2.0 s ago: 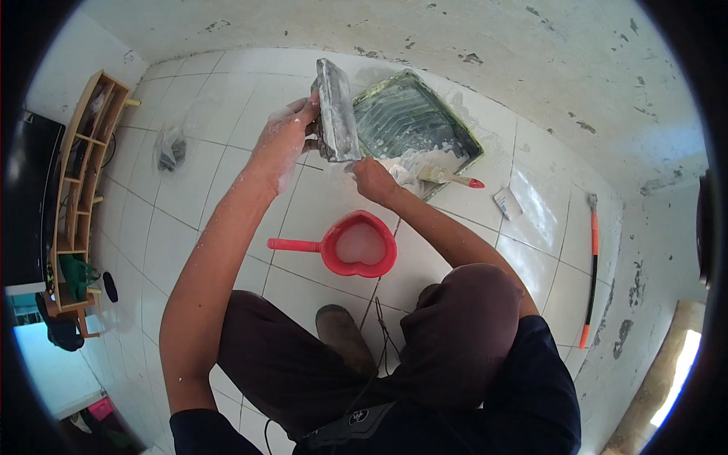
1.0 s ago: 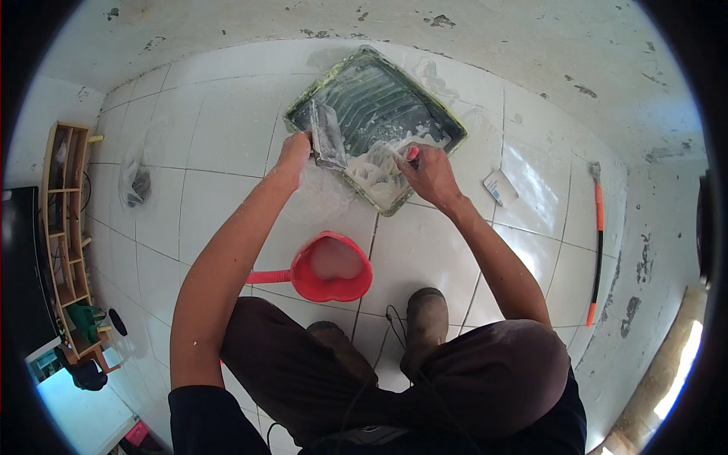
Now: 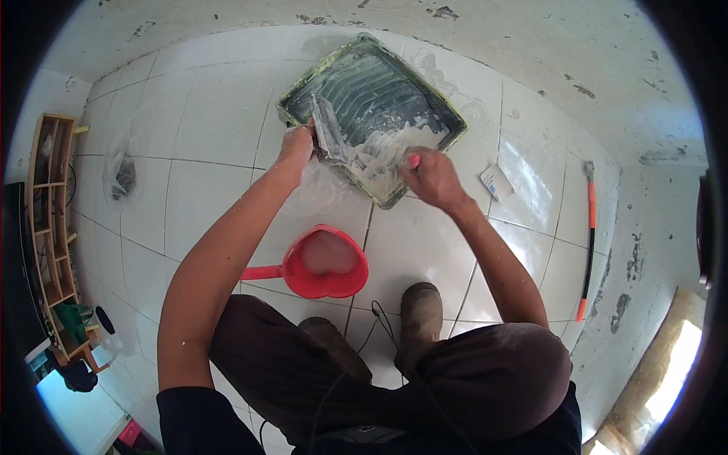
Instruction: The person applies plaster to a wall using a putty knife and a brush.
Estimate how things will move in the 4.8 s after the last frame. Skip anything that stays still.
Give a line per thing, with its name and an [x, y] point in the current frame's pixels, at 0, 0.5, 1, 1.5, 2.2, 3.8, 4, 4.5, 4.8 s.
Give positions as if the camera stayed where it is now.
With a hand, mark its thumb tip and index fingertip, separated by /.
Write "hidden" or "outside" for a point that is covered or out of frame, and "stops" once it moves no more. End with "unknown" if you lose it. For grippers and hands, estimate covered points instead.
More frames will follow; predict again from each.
metal plastering trowel: [329, 129] [325, 134] [334, 138] stops
paintbrush with red-tipped handle: [398, 166] [409, 159] [406, 161] [388, 169] [389, 172] [414, 151] [381, 178] [413, 146] [418, 150]
left hand: [309, 120]/[322, 132] [312, 125]/[319, 136] [319, 125]/[326, 136] stops
right hand: [403, 169]/[413, 168] [407, 164]/[415, 166] [405, 168]/[416, 167] [395, 171]/[405, 168] [396, 171]/[407, 170] [416, 164]/[424, 166] [399, 179]/[399, 178] [424, 155]/[423, 150] [430, 151]/[432, 151]

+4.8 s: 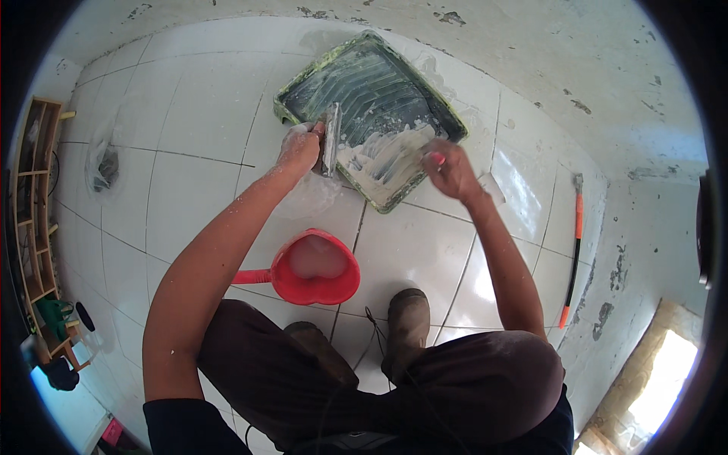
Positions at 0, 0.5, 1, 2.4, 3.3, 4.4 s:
paintbrush with red-tipped handle: [423, 157] [447, 139] [426, 146] [388, 174] [420, 150] [396, 172]
right hand: [428, 157]/[430, 156] [441, 145]/[443, 143] [422, 148]/[429, 150] [393, 174]/[398, 174] [420, 169]/[412, 160] [395, 177]/[406, 178]

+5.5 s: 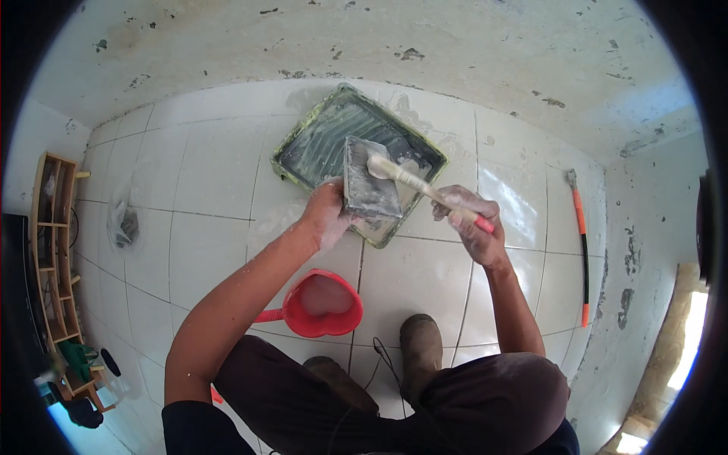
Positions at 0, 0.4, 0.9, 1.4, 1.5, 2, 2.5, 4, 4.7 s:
metal plastering trowel: [370, 180] [365, 170] [376, 176] [379, 175] [378, 180] [380, 184] [367, 172] [346, 151] [370, 126]
paintbrush with red-tipped handle: [421, 187] [427, 188] [442, 197] [473, 164] [446, 162] [445, 178] [470, 171] [429, 190] [396, 239]
left hand: [347, 180]/[366, 179] [349, 172]/[367, 165] [357, 178]/[376, 171] [357, 178]/[383, 167] [356, 181]/[384, 170] [359, 190]/[386, 177] [350, 174]/[378, 163] [326, 155]/[354, 140] [352, 143]/[368, 110]
right hand: [453, 219]/[439, 199] [467, 231]/[453, 209] [486, 246]/[476, 223] [522, 181]/[498, 171] [498, 172]/[476, 168] [485, 189]/[471, 186] [508, 190]/[491, 184] [453, 213]/[442, 199] [455, 214]/[450, 194]

